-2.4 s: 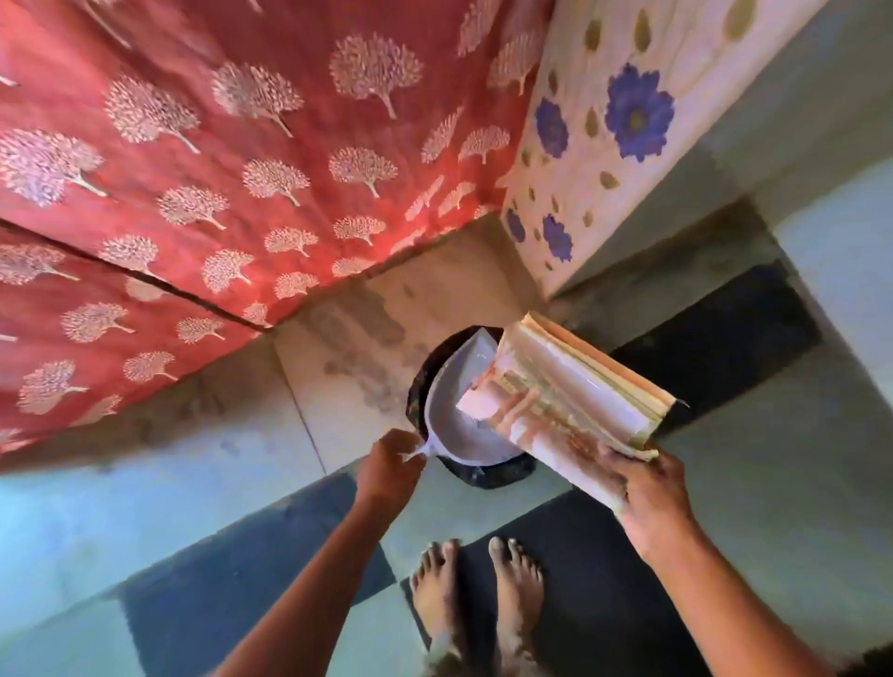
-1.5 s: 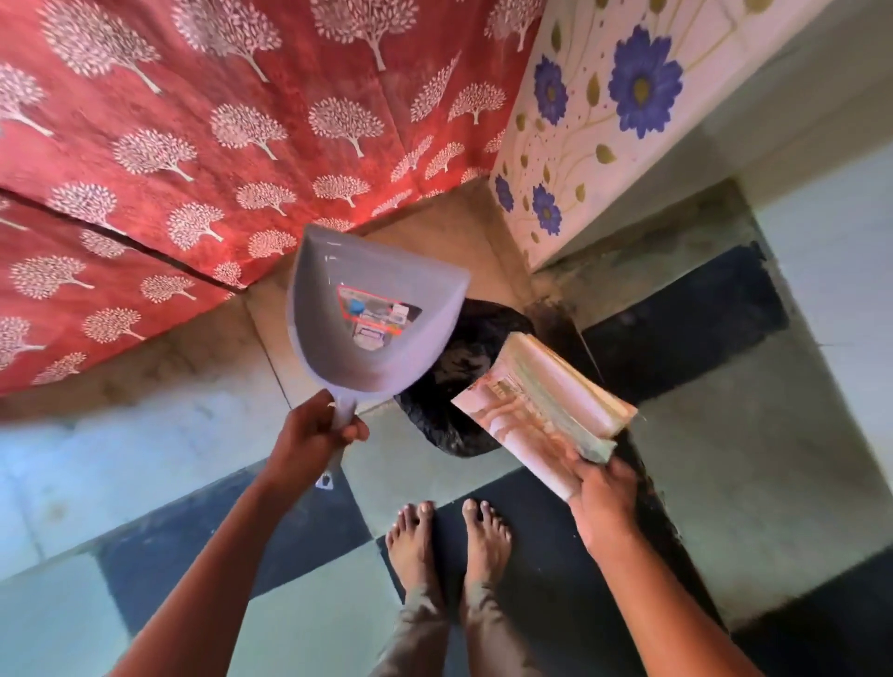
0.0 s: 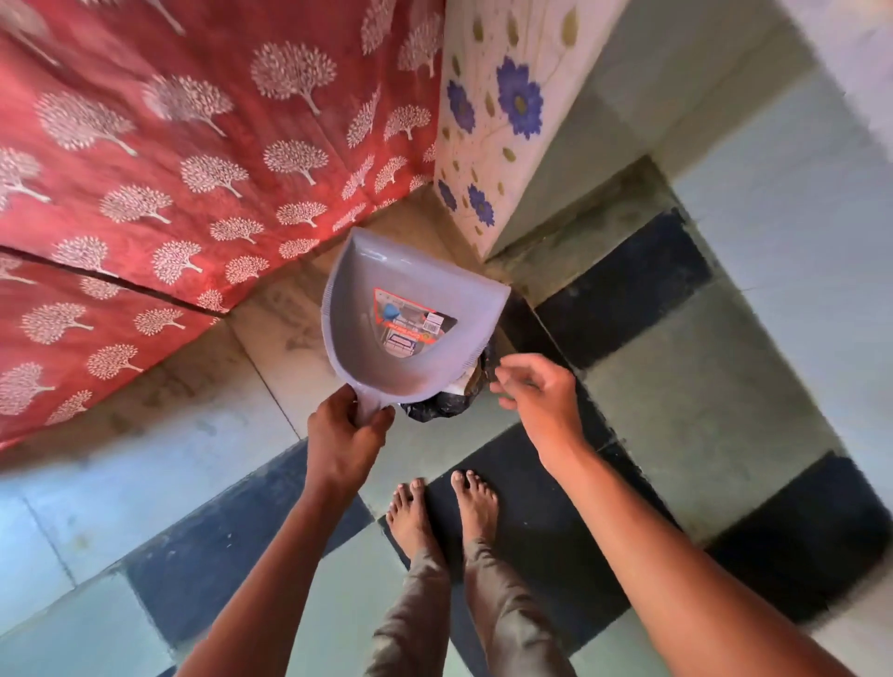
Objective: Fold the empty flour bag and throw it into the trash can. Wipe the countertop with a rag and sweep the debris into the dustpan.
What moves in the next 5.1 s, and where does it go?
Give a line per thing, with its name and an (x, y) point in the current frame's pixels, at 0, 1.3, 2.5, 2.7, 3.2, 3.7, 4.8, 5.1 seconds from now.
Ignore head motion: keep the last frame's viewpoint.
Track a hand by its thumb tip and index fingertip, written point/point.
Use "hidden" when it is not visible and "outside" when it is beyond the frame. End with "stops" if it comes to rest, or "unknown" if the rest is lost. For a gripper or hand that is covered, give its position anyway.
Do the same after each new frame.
gray plastic dustpan: (407, 321) (808, 194) outside outside outside outside outside outside
left hand: (385, 413)/(377, 420) (690, 349)/(702, 327) (765, 386)/(811, 381) (774, 445)/(774, 413) (841, 524)/(794, 517) (887, 548)/(876, 561) outside outside
right hand: (504, 376)/(499, 368) outside outside outside outside outside outside outside

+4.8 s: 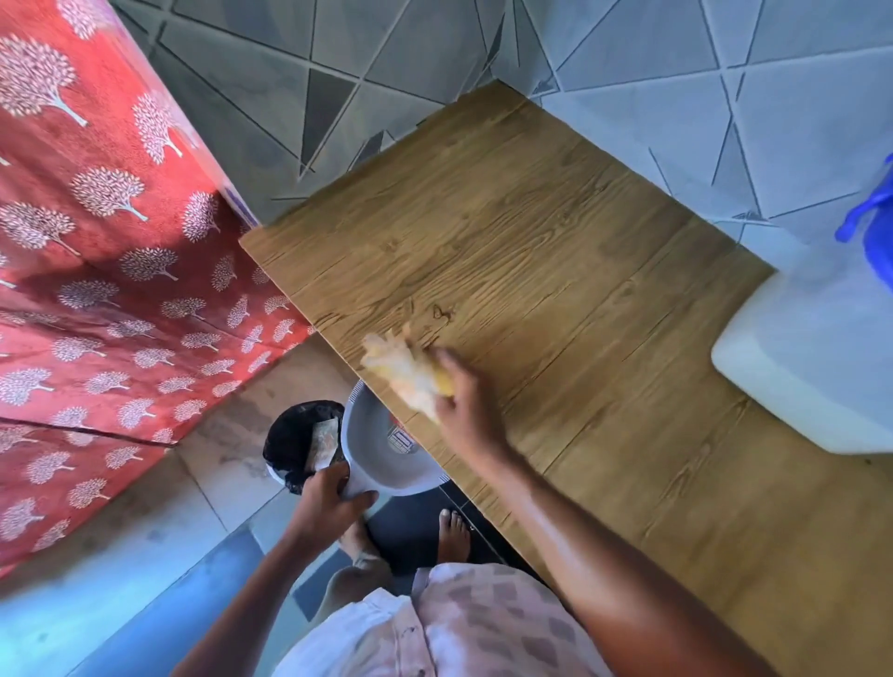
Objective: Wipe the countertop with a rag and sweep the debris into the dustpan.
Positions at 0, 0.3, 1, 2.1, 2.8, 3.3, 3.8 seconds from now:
gray plastic dustpan: (389, 445) (397, 454) (416, 487) (505, 586) (553, 641) outside outside
yellow rag: (407, 370) (650, 300) (542, 371) (727, 450) (849, 521) outside (738, 668)
left hand: (370, 498)/(341, 499) (379, 505)/(344, 508) (394, 542)/(363, 545) (490, 658)/(472, 668) outside outside outside
right hand: (448, 395)/(429, 348) (640, 324)/(638, 295) (578, 394)/(564, 341) (719, 477)/(706, 451) (837, 538)/(823, 504) outside/(722, 641) outside/(711, 665)

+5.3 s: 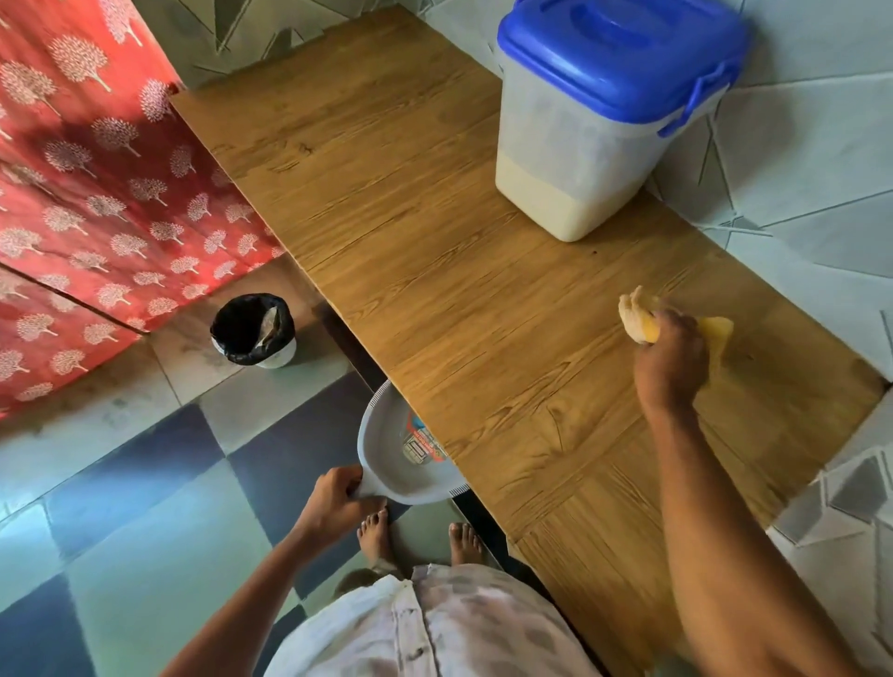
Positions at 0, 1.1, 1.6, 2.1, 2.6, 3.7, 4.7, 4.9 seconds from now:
gray plastic dustpan: (410, 448) (434, 479) (438, 480) (442, 485) (392, 478) (204, 334) (229, 331) (248, 326)
yellow rag: (667, 327) (526, 422) (685, 456) (563, 463) (407, 448) (194, 272) (241, 288) (244, 284)
left hand: (379, 504)/(368, 501) (404, 532)/(393, 527) (412, 537)/(402, 532) (410, 545)/(401, 538) (374, 530)/(372, 524) (155, 354)/(148, 351) (197, 327)/(198, 329) (209, 326)/(204, 330)
right hand: (651, 344)/(650, 320) (519, 460)/(515, 434) (659, 485)/(669, 456) (590, 490)/(588, 443) (432, 476)/(411, 434) (211, 278)/(191, 255) (249, 293)/(239, 278) (253, 289)/(243, 273)

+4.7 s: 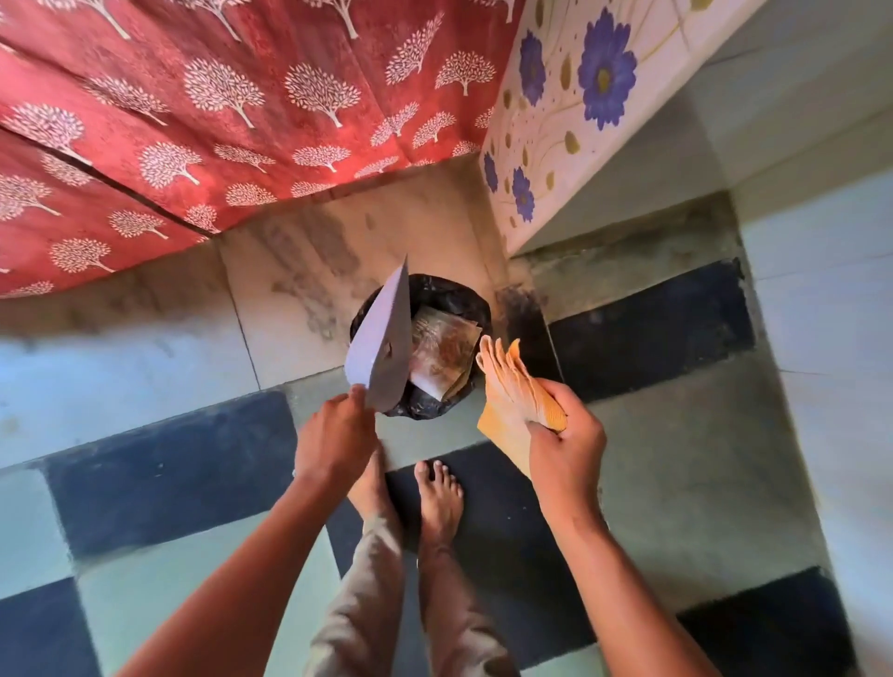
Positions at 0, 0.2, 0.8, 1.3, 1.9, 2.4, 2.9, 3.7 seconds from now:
gray plastic dustpan: (384, 342) (416, 338) (428, 340) (434, 344) (428, 338) (443, 356) stops
yellow rag: (516, 405) (518, 382) (508, 358) (497, 351) (500, 375) outside hidden hidden
left hand: (365, 405)/(362, 400) (383, 397)/(372, 401) (369, 384)/(357, 382) (376, 385)/(372, 372) (378, 384)/(368, 380) unknown
right hand: (532, 422)/(523, 379) (536, 405)/(530, 359) (522, 383)/(524, 342) (506, 374)/(509, 336) (513, 397)/(509, 355) unknown

